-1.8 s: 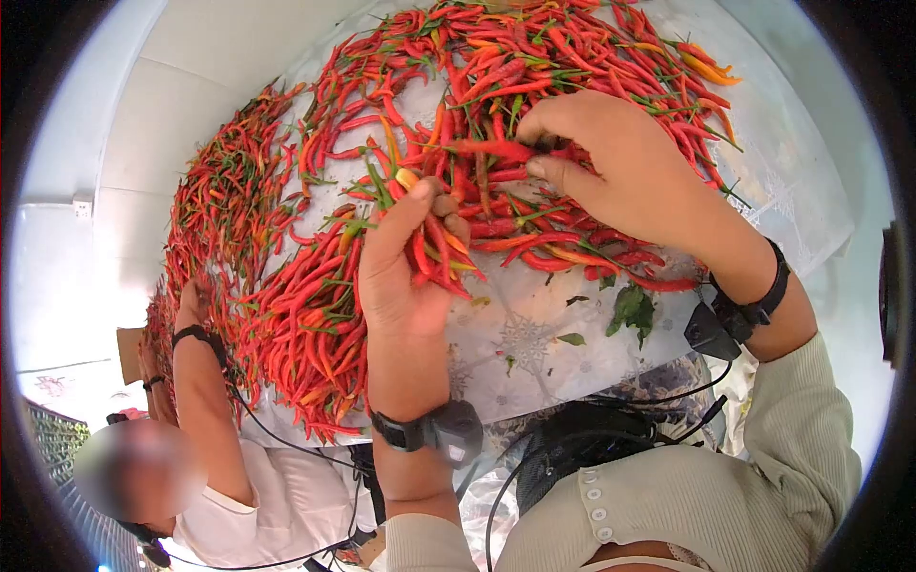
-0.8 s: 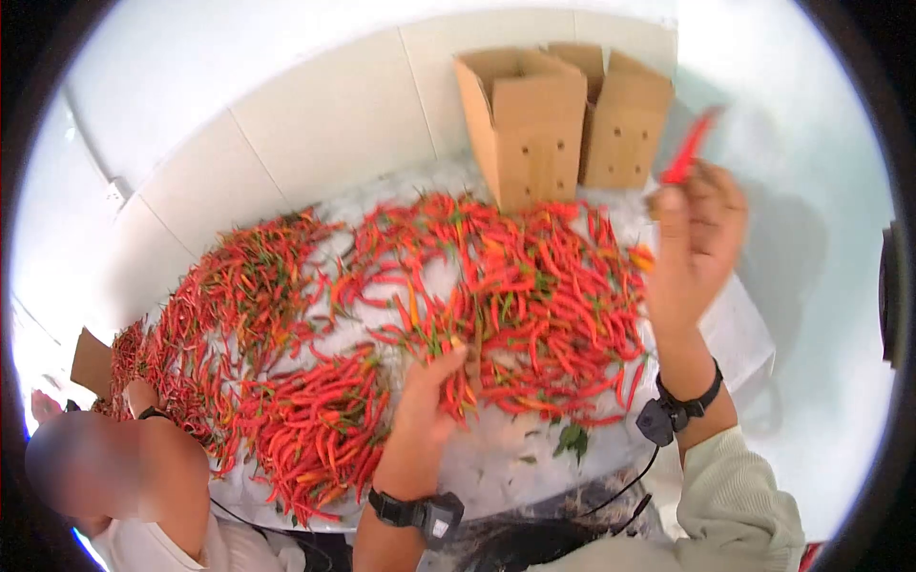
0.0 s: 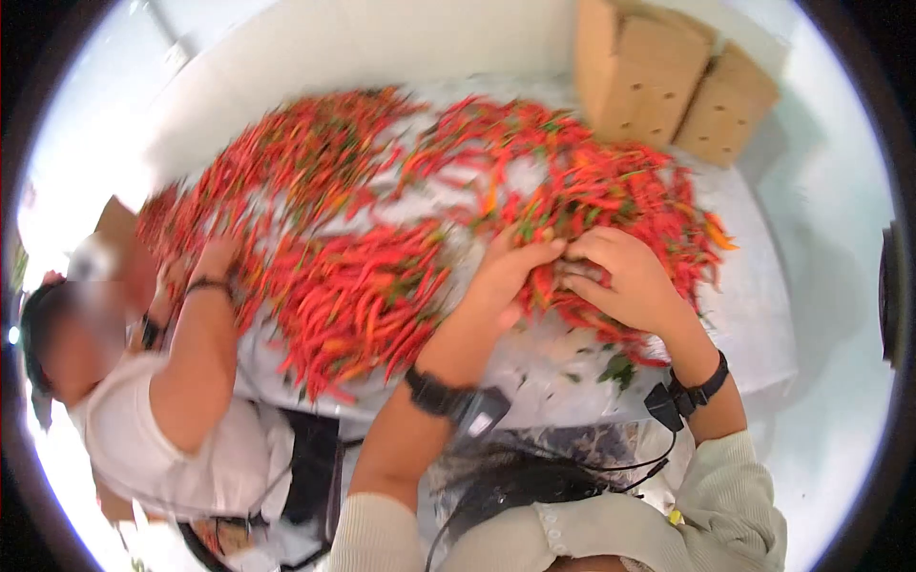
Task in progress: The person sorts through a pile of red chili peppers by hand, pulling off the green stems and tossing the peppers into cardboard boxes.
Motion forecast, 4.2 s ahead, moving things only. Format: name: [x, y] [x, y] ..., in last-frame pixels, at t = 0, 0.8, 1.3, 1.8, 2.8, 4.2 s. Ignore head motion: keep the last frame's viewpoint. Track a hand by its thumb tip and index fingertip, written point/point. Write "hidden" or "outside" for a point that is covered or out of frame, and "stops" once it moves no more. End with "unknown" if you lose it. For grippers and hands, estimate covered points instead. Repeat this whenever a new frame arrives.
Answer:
left hand: [561, 240]/[555, 225] [369, 210]/[361, 187] [389, 232]/[366, 208] [548, 216]/[543, 217] [552, 209]/[548, 211] [601, 254]/[595, 243]
right hand: [574, 287]/[573, 261] [609, 252]/[609, 240] [630, 236]/[630, 226] [571, 272]/[567, 256] [596, 250]/[603, 241] [617, 229]/[609, 222]

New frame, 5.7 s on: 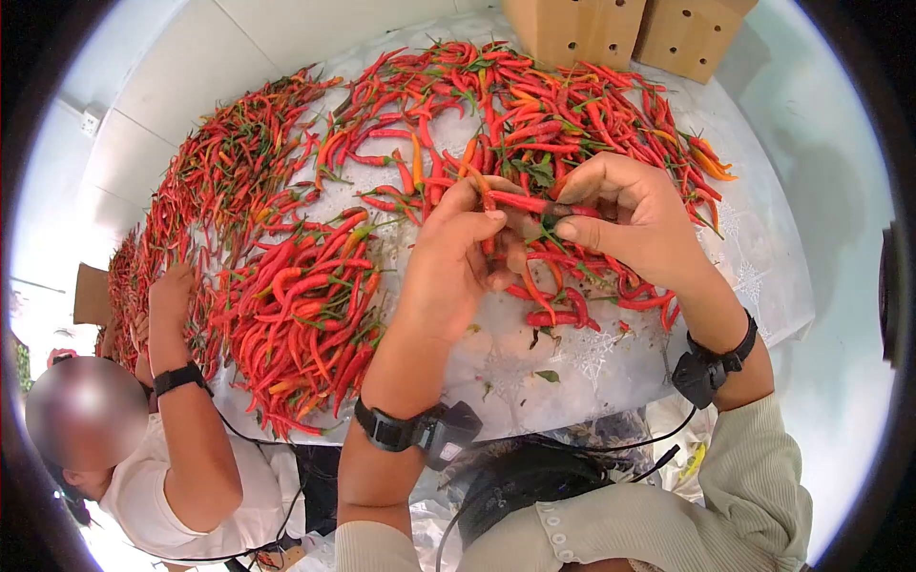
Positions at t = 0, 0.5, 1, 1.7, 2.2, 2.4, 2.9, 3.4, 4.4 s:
thin orange-red chili pepper: [484, 192] [476, 191] [635, 20] hidden hidden hidden hidden hidden hidden
left hand: [496, 203]/[505, 192] [497, 190]/[513, 192] [530, 206]/[543, 214] [413, 182]/[420, 170] [423, 181]/[434, 170] [448, 185]/[450, 176] [454, 202]/[423, 179] [464, 192]/[437, 168] [485, 194]/[495, 185]
right hand: [565, 228]/[567, 203] [566, 211]/[567, 202] [540, 247]/[534, 223] unknown

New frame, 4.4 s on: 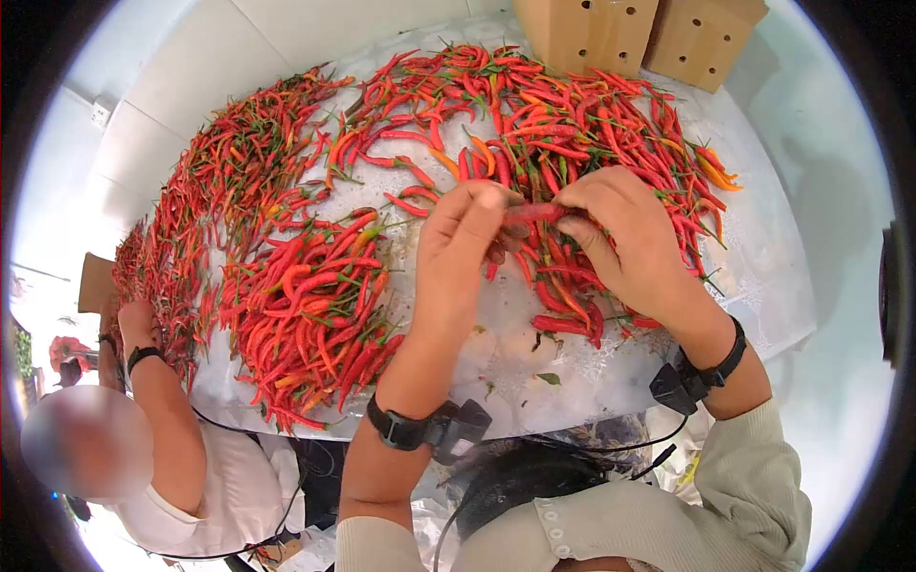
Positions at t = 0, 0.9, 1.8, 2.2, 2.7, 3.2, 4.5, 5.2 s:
red chili pepper with green stem: hidden hidden hidden hidden hidden hidden [425, 183] [447, 211]
long red chili pepper: hidden hidden hidden hidden hidden hidden [524, 239] [507, 192]
left hand: [493, 199]/[504, 191] [438, 192]/[442, 174] [449, 198]/[424, 182] [501, 239]/[462, 202] [528, 242]/[504, 203] [500, 221]/[498, 201] [421, 186]/[441, 188] [479, 194]/[483, 186]

